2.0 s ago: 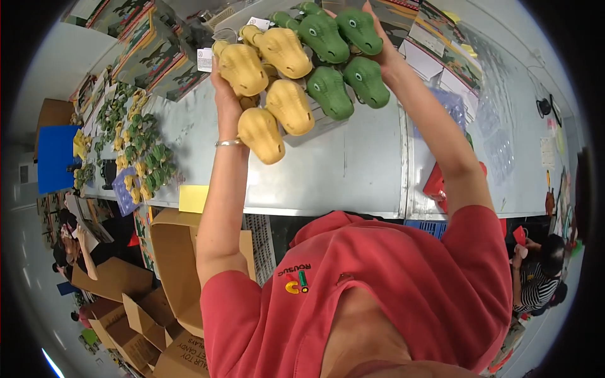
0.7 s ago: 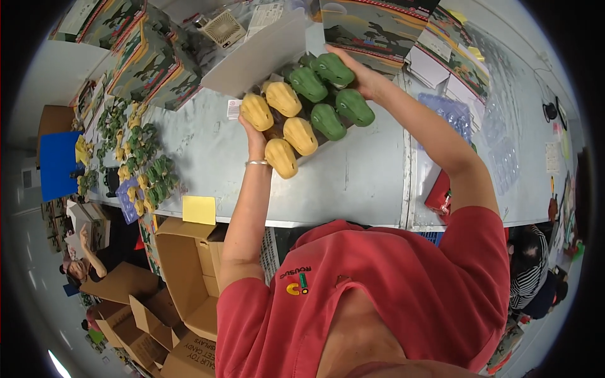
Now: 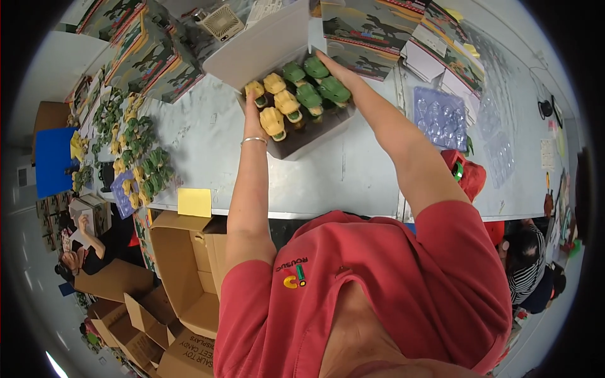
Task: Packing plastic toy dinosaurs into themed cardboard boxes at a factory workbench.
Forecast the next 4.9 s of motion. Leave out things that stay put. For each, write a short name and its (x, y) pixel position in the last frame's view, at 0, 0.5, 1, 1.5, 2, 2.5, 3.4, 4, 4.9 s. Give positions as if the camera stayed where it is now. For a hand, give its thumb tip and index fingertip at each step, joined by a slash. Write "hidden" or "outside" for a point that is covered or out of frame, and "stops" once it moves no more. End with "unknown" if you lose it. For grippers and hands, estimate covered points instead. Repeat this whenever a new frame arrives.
tray of yellow and green toy dinosaurs: (295, 96) (288, 101) (282, 100) (278, 89) (281, 100) (281, 100) hidden hidden hidden
dinosaur-print display box: (288, 90) (288, 90) (288, 90) (288, 90) (267, 87) (279, 94) (289, 131) (282, 163) (272, 138)
left hand: (252, 88)/(272, 86) (255, 94)/(242, 87) (292, 115)/(288, 100) (279, 96)/(269, 79) (248, 106)/(228, 94) (266, 105)/(256, 94) (256, 149)/(244, 132) (228, 162)/(220, 142) (250, 152)/(243, 139)
right hand: (315, 48)/(312, 59) (303, 67)/(307, 62) (298, 104)/(293, 84) (280, 91)/(276, 73) (297, 70)/(297, 55) (304, 54)/(312, 43) (323, 140)/(323, 120) (292, 148)/(285, 131) (319, 143)/(310, 130)

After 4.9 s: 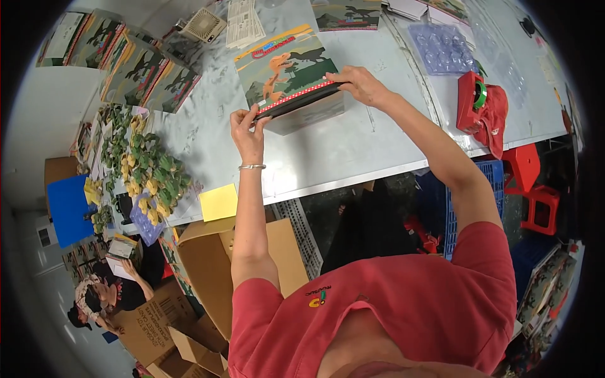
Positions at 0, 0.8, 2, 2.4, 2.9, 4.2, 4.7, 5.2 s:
dinosaur-print display box: (288, 80) (287, 73) hidden (304, 80) (298, 74) (292, 72) (297, 72) (148, 36)
left hand: (268, 118)/(258, 105) (299, 111)/(296, 95) unknown
right hand: (339, 87)/(327, 76) (333, 101)/(330, 96) (475, 121)/(474, 121) (464, 132)/(463, 133) (356, 107)/(368, 83) (360, 115)/(374, 95) (338, 77)/(339, 82) (186, 26)/(183, 30)

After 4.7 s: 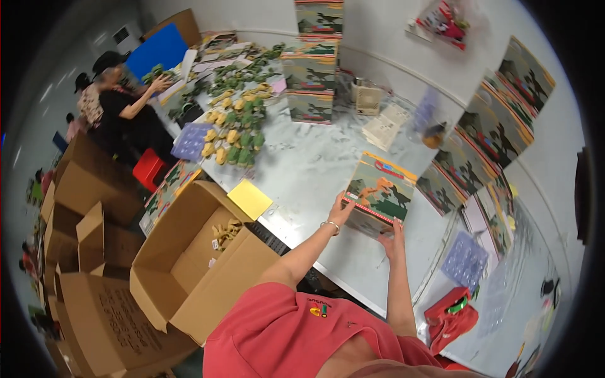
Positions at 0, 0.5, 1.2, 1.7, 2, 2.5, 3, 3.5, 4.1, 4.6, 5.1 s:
dinosaur-print display box: (380, 194) (353, 80) (342, 51) (327, 8) outside stops
dinosaur-print display box: (493, 213) (493, 213) (493, 213) (493, 213) (493, 213) (493, 213) (490, 221) (492, 218) (557, 226) (484, 255) (394, 246)
left hand: (356, 202)/(345, 192) (307, 97)/(293, 84) (255, 32)/(259, 30) (214, 187)/(219, 194) (287, 192)/(292, 200) (340, 226)/(339, 225) (350, 260)/(355, 231) (348, 260)/(357, 231) (372, 241)/(372, 230) (461, 197)/(465, 176) (326, 173)/(327, 176)
right hand: (395, 220)/(391, 222) (376, 112)/(370, 108) (339, 14)/(346, 23) (315, 206)/(314, 202) (364, 204)/(366, 203) (465, 265)/(459, 268) (460, 220)/(473, 217) (471, 213)/(472, 212) unknown

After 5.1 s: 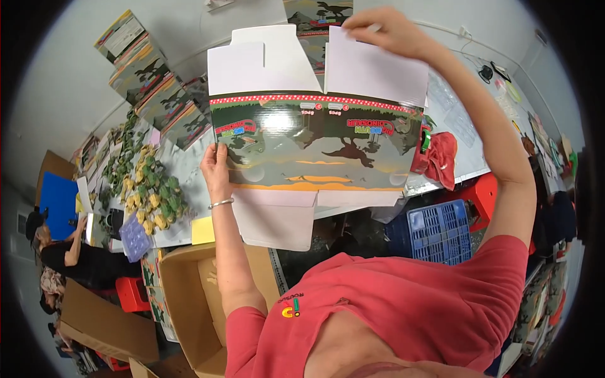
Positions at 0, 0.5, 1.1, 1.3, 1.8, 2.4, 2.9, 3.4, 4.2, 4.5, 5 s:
dinosaur-print display box: (317, 137) (313, 161) (292, 165) (307, 173) (267, 212) (275, 208) (309, 200) (327, 191) (313, 189) (316, 191) (324, 195)
left hand: (223, 142)/(227, 145) (232, 159)/(235, 163) (222, 161)/(212, 151) (226, 166)/(233, 157) (221, 200)/(196, 193) (232, 226)/(207, 205) (272, 192)/(247, 173) (291, 192)/(265, 162) (268, 181)/(259, 169) (281, 190)/(265, 166) (294, 201)/(296, 185)
right hand: (355, 36)/(347, 27) (313, 109)/(322, 99) (298, 118)/(307, 104) (246, 148)/(241, 139) (244, 227)/(233, 223) (260, 196)/(269, 189) (276, 188)/(289, 184) (318, 154)/(334, 154) (329, 157)/(329, 135) (332, 170)/(334, 152) (333, 173)/(336, 164)

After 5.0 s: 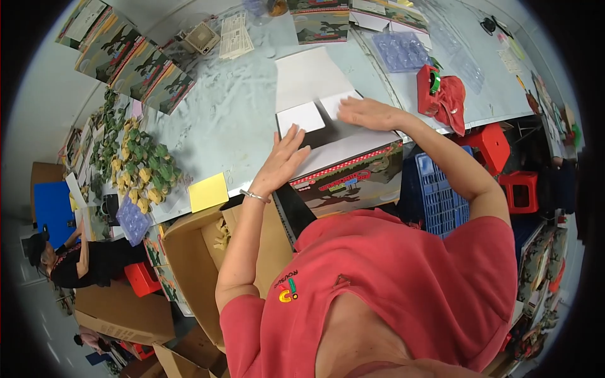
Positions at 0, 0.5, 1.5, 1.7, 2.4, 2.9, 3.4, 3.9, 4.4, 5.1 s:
dinosaur-print display box: (338, 142) (337, 143) (357, 171) (367, 173) (324, 120) (279, 92) (281, 82) (259, 55) (249, 61) (249, 61)
tray of yellow and green toy dinosaurs: (151, 183) (151, 183) (151, 183) (151, 183) (151, 183) (151, 183) (151, 183) (151, 183) (151, 183) (169, 172)
left hand: (305, 152)/(304, 132) (285, 149)/(268, 141) (304, 200)/(280, 161) (314, 205)/(290, 161) (243, 187)/(193, 127) (244, 134)/(238, 130) (305, 116)/(278, 120) (252, 150)/(249, 148) (156, 231)/(163, 222) (155, 204)/(162, 199)
right hand: (347, 116)/(347, 106) (358, 100)/(355, 89) (362, 159)/(329, 129) (332, 153)/(303, 117) (434, 21)/(392, 26) (362, 112)/(359, 90) (331, 86)/(319, 83) (251, 74)/(243, 67) (198, 156)/(202, 160) (187, 157)/(187, 153)

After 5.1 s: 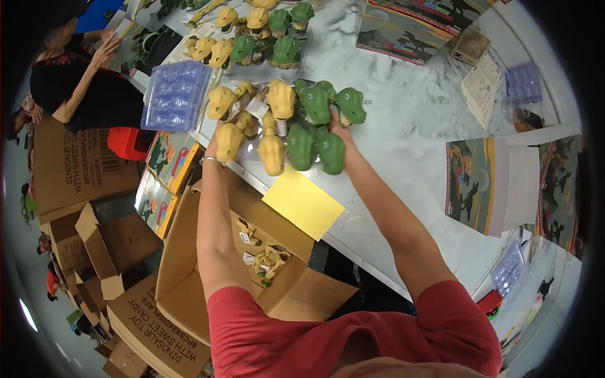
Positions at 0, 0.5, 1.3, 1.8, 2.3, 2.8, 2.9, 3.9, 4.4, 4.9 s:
dinosaur-print display box: (492, 184) (492, 184) (502, 184) (507, 213) (501, 214) stops
tray of yellow and green toy dinosaurs: (284, 123) (380, 164) (368, 181) (369, 180) (388, 196) (391, 204) (393, 206) (547, 236) (540, 243) (533, 244)
left hand: (212, 119)/(227, 119) (321, 138)/(326, 138) (310, 166)/(318, 164) (308, 161)/(317, 158) (328, 172)/(332, 164) (337, 160)/(343, 154) (340, 163)/(344, 155) (573, 194)/(558, 186) (560, 192)/(545, 182) (549, 199)/(534, 204)
right hand: (316, 119)/(317, 108) (396, 156)/(394, 143) (487, 230)/(497, 222) (475, 237)/(481, 230) (441, 177)/(414, 166) (435, 176)/(398, 165) (436, 179)/(401, 168) (562, 249)/(557, 225) (558, 258)/(553, 230) (554, 249)/(545, 224)

